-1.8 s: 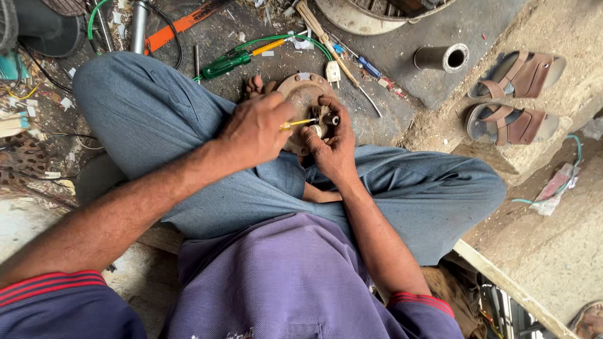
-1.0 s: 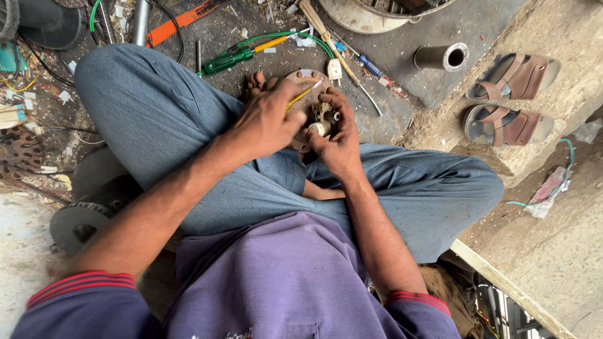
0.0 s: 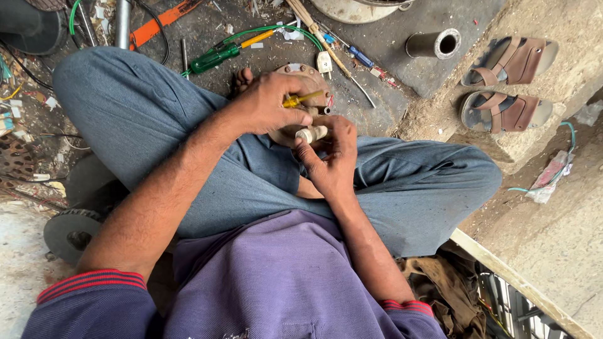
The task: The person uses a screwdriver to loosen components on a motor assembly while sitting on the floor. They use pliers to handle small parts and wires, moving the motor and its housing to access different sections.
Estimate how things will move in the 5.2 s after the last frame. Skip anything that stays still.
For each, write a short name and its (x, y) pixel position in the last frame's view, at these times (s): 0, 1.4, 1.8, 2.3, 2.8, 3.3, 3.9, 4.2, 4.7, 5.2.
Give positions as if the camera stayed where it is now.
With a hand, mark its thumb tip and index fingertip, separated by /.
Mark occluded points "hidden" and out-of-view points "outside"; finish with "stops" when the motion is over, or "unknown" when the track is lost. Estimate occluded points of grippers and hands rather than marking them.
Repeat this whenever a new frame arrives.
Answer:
yellow screwdriver: (300, 99) (292, 128) (292, 129) (291, 131) (282, 134) (282, 138) (272, 142) (283, 136) (287, 124) (291, 122)
left hand: (308, 122)/(313, 102) (282, 146)/(282, 127) (282, 149)/(281, 130) (282, 144)/(279, 133) (284, 146)/(273, 136) (281, 149)/(268, 127) (271, 146)/(267, 117) (277, 140)/(267, 130) (286, 132)/(271, 119) (288, 135)/(278, 118)
right hand: (298, 141)/(313, 123) (304, 140)/(314, 122) (303, 139)/(315, 122) (303, 140)/(314, 122) (304, 142)/(316, 122) (298, 143)/(309, 128) (291, 144)/(304, 123) (299, 146)/(319, 125) (305, 133)/(335, 116) (308, 129)/(336, 115)

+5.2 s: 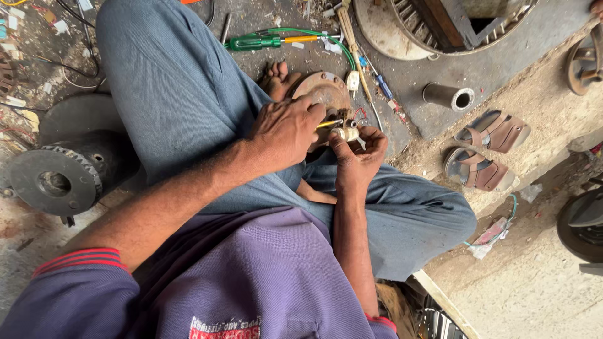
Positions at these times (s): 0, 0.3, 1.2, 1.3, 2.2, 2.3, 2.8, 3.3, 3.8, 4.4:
yellow screwdriver: (326, 123) (334, 110) (318, 93) (323, 73) (180, 46) (161, 43) (55, 23) (165, 101) (140, 10) hidden
left hand: (319, 134)/(315, 116) (327, 117)/(333, 99) (327, 104)/(318, 91) (329, 88)/(321, 72) (370, 125)/(379, 109) (366, 141)/(359, 131) (80, 34)/(67, 26) (177, 126)/(154, 107) (197, 83)/(174, 59) unknown
right hand: (334, 135)/(362, 129) (336, 137)/(361, 129) (405, 129)/(413, 122) (420, 120)/(420, 120) (382, 121)/(385, 116) (376, 130)/(379, 124) outside unknown

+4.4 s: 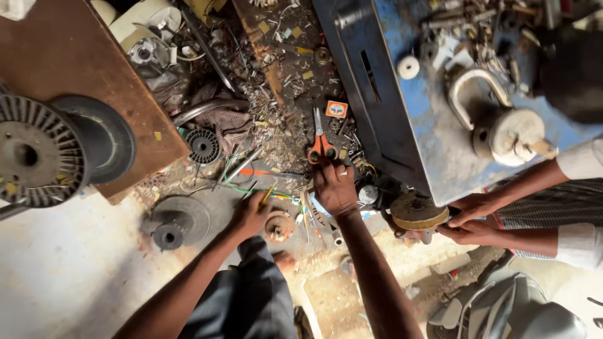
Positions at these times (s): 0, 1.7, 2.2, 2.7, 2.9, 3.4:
yellow screwdriver: (268, 195) (203, 28) hidden hidden hidden (298, 167)
left hand: (271, 203)/(265, 198) (248, 23)/outside unknown
right hand: (318, 177)/(316, 163) (319, 173)/(316, 158) (318, 172)/(314, 155) (315, 172)/(313, 156) (315, 172)/(315, 155) (291, 188)/(311, 158)

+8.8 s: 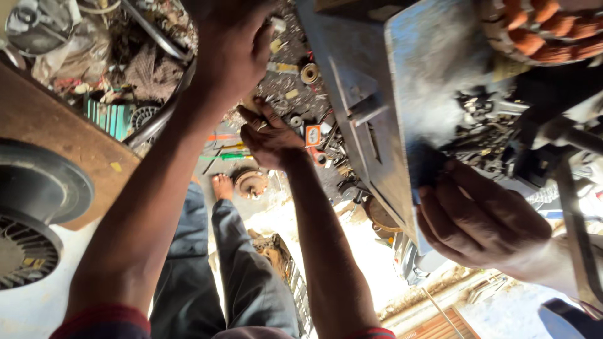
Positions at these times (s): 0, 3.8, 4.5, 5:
small screw: hidden hidden (258, 121) (218, 245)
left hand: (269, 31)/(271, 14) (261, 2)/outside (251, 126)/(252, 110) (216, 253)/(210, 248)

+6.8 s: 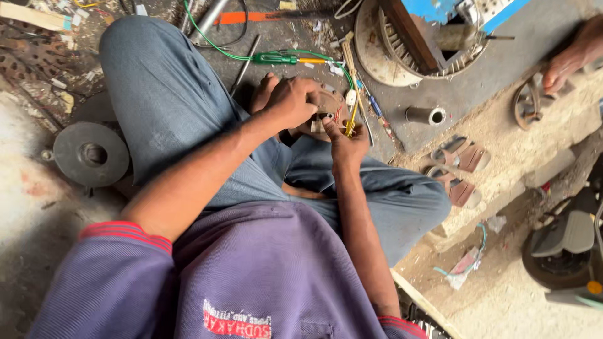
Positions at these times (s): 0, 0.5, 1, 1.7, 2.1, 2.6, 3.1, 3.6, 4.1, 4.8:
yellow screwdriver: (351, 121) (337, 126) (337, 125) (335, 124) (335, 125) (334, 121) (331, 123) (328, 109) (335, 103) (336, 110)
round rusty motor assembly with white capacitor: (325, 111) (321, 115) (323, 113) (323, 114) (323, 115) (323, 113) (327, 115) (328, 112) (331, 112) (336, 117)
left hand: (314, 107)/(315, 102) (311, 119)/(309, 112) (311, 114)/(312, 106) (316, 120)/(314, 107) (319, 111)/(323, 106) (321, 107)/(326, 105) (325, 109)/(324, 115) (333, 112)/(331, 115) (327, 103)/(324, 106) (332, 107)/(333, 107)
right hand: (327, 122)/(339, 123) (326, 125)/(328, 133) (326, 125)/(329, 128) (326, 125)/(328, 127) (322, 127)/(327, 127) (324, 125)/(326, 125) (324, 129)/(326, 130) (321, 118)/(332, 113) (325, 110)/(331, 107) (324, 115)/(332, 108)

